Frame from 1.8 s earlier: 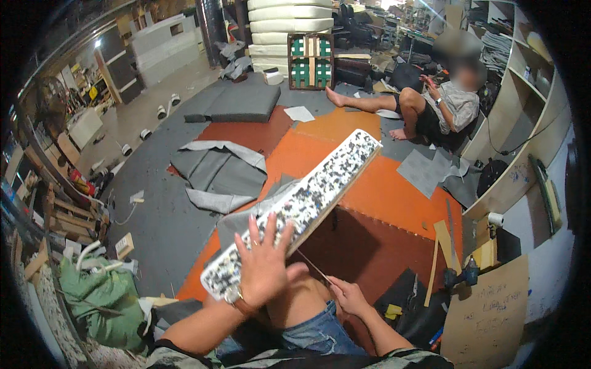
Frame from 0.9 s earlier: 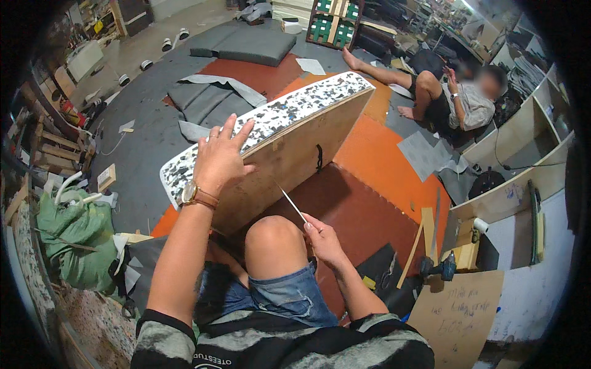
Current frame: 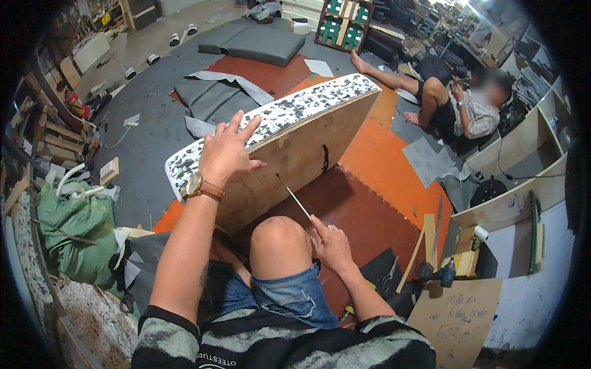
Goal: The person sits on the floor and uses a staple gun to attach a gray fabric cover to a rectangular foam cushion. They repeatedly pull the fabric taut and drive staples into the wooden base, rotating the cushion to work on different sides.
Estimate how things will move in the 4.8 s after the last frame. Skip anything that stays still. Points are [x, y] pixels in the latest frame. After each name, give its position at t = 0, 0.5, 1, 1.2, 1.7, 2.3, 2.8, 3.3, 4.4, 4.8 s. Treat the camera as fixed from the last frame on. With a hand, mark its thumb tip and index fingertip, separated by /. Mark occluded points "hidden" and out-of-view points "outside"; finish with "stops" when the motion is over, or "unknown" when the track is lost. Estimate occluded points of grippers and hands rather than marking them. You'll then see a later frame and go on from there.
foam cushion with plywood base: [277, 153] [276, 152] [276, 147] [278, 143] [314, 219] [314, 183] [357, 182] [367, 195] [274, 213] [287, 215]
gray fabric cover with black cords: hidden hidden hidden hidden [268, 174] [254, 154] [301, 134] [321, 151] [208, 158] [252, 141]
long metal upholstery needle: [298, 203] [316, 227] [337, 202] [371, 147] [383, 144] [402, 140] [498, 189] [464, 191] [341, 164] [367, 155]
left hand: [258, 166]/[258, 118] [258, 163]/[257, 117] [264, 160]/[257, 118] [272, 173]/[263, 137] [203, 223]/[200, 209] [295, 273]/[261, 203] [226, 163]/[221, 157] [284, 177]/[285, 184] [276, 231]/[248, 220] [330, 172]/[301, 192]
right hand: [313, 233]/[313, 216] [340, 257]/[337, 243] [358, 227]/[353, 215] [386, 186]/[386, 168] [386, 211]/[390, 200] [393, 197]/[400, 170] [478, 235]/[487, 219] [468, 241]/[464, 218] [351, 194]/[343, 186] [360, 174]/[354, 169]

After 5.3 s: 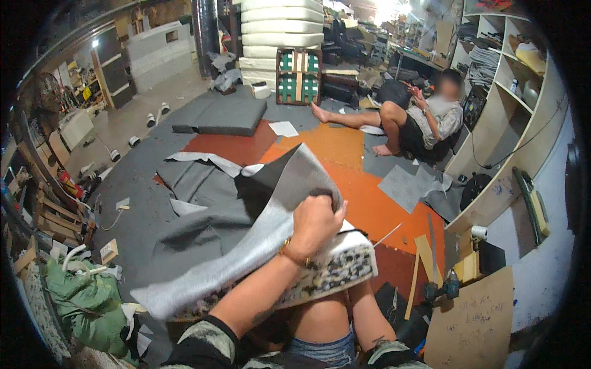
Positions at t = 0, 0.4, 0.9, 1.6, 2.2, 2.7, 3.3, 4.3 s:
foam cushion with plywood base: [309, 272] [283, 265] [294, 262] [293, 258] [291, 261] [298, 255] [296, 225] [271, 218]
gray fabric cover with black cords: [245, 231] [272, 220] [286, 206] [274, 213] [276, 212] [287, 194] [262, 193] hidden
long metal upholstery needle: [388, 235] [392, 238] [431, 252] [429, 244] [423, 243] [423, 239] [404, 161] [306, 255]
left hand: [344, 205]/[325, 213] [281, 246]/[266, 238] [268, 207]/[287, 188] [288, 230]/[293, 228] [285, 233]/[291, 232] [271, 212]/[267, 213] [281, 199]/[272, 203] [258, 163]/[250, 170]
right hand: [368, 243]/[356, 235] [376, 254]/[363, 245] [402, 264]/[399, 259] [393, 260]/[392, 255] [392, 257]/[390, 253] [390, 256]/[389, 251] [384, 182]/[380, 180] [316, 274]/[312, 271]

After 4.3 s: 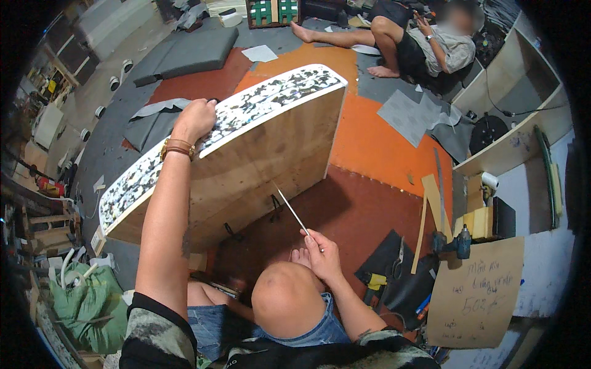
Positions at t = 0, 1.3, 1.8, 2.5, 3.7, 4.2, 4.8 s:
foam cushion with plywood base: [240, 171] [232, 166] [280, 228] [281, 242] [288, 242] [286, 239] [297, 232]
gray fabric cover with black cords: hidden hidden [251, 177] [234, 183] [232, 172] [221, 172] [225, 173]
long metal upholstery needle: [293, 212] [273, 186] hidden hidden hidden [276, 177] hidden
left hand: [214, 101]/[207, 111] [215, 103]/[210, 115] [237, 138]/[238, 147] [258, 152]/[258, 156] [273, 201]/[269, 201] [276, 196]/[279, 192] [275, 191]/[273, 190]
right hand: [307, 237]/[302, 232] [272, 194]/[270, 195] [309, 249]/[308, 243] [258, 154]/[255, 150] [298, 189]/[302, 181] [274, 161]/[271, 154] [324, 260]/[325, 247]

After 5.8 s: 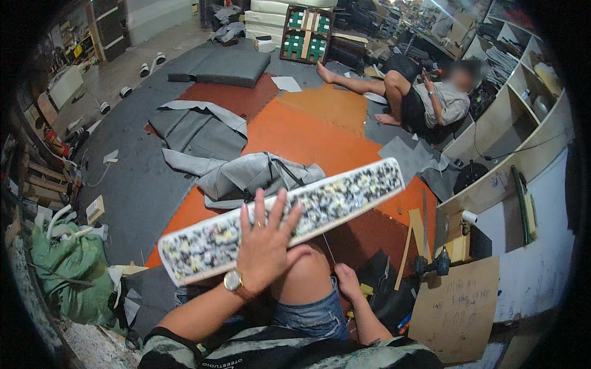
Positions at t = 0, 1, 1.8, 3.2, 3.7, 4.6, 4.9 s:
foam cushion with plywood base: [291, 217] [271, 177] [254, 185] [252, 185] [255, 174] [260, 174] [256, 196]
gray fabric cover with black cords: [259, 177] hidden hidden hidden hidden [212, 156] [214, 152]
long metal upholstery needle: [330, 251] [328, 232] [280, 224] [257, 208] [255, 204] hidden hidden
left hand: [306, 248]/[294, 204] [268, 170]/[252, 129] [223, 186]/[202, 138] [224, 188]/[202, 139] [222, 192]/[200, 142] [171, 219]/[182, 214] [232, 271]/[233, 255]
right hand: [334, 267]/[329, 269] [342, 261]/[337, 259] [292, 247]/[288, 241] [258, 216]/[259, 220] [252, 209]/[253, 206] [308, 141]/[294, 147] [315, 156]/[314, 155]

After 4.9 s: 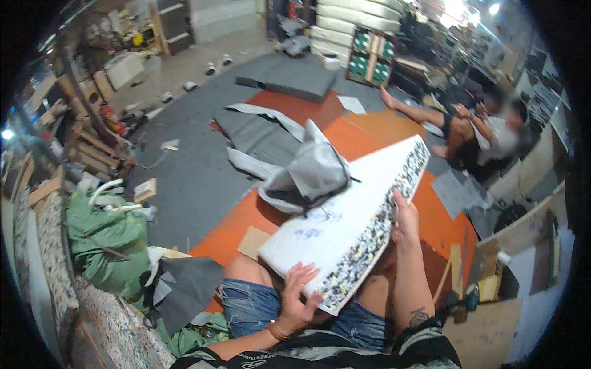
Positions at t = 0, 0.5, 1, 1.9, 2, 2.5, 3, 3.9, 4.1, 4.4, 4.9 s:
gray fabric cover with black cords: [309, 173] [312, 174] [313, 176] [322, 173] [322, 170] [317, 172] [316, 172] [308, 174] stops
left hand: [316, 287]/[317, 272] [301, 207]/[296, 205] [305, 203]/[297, 203] [290, 191]/[296, 198] [299, 194]/[305, 201] [313, 200]/[314, 205] [316, 211]/[314, 216] [314, 210]/[318, 208] [315, 212]/[318, 212] stops
right hand: [395, 191]/[393, 189] [389, 194]/[394, 196] [391, 190]/[393, 190] [354, 181]/[365, 166] [329, 192]/[324, 174] [319, 202]/[319, 199] [333, 197]/[332, 194] [327, 193]/[328, 193] [333, 200]/[332, 200] [329, 220]/[331, 211] [335, 174]/[337, 173]

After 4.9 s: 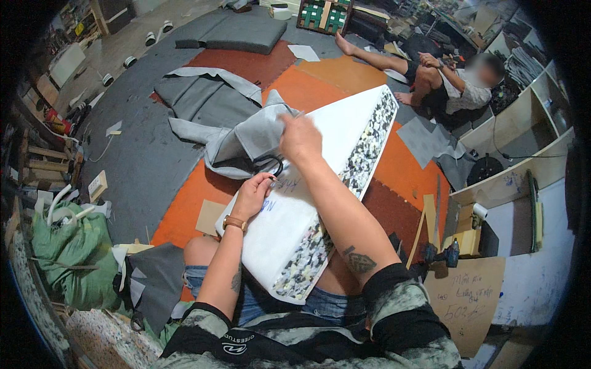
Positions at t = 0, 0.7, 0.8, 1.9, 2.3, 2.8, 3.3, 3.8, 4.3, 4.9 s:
foam cushion with plywood base: [305, 196] [311, 187] [309, 186] [343, 154] [295, 149] [293, 151] [308, 145] [310, 147] [331, 164] [327, 239]
gray fabric cover with black cords: [251, 138] [267, 147] [267, 147] hidden hidden hidden hidden hidden [265, 166] [313, 181]
long metal upholstery needle: hidden [274, 181] [273, 180] [315, 214] [319, 215] [327, 220] [323, 210] [395, 252] hidden hidden
left hand: [270, 180]/[274, 181] [268, 179]/[269, 178] [267, 178]/[268, 177] [326, 227]/[327, 179] [255, 184]/[240, 134] [257, 181]/[238, 135] [284, 197]/[265, 161] [273, 191]/[248, 155] [298, 240]/[293, 211] [231, 296]/[225, 282]
right hand: [287, 135]/[289, 133] [329, 228]/[329, 212] [326, 227]/[324, 213] [334, 229]/[325, 230] [337, 233]/[330, 230] [353, 238]/[347, 235] [346, 223]/[342, 222] [385, 260]/[385, 264] [426, 196]/[429, 192] [430, 201]/[428, 203]

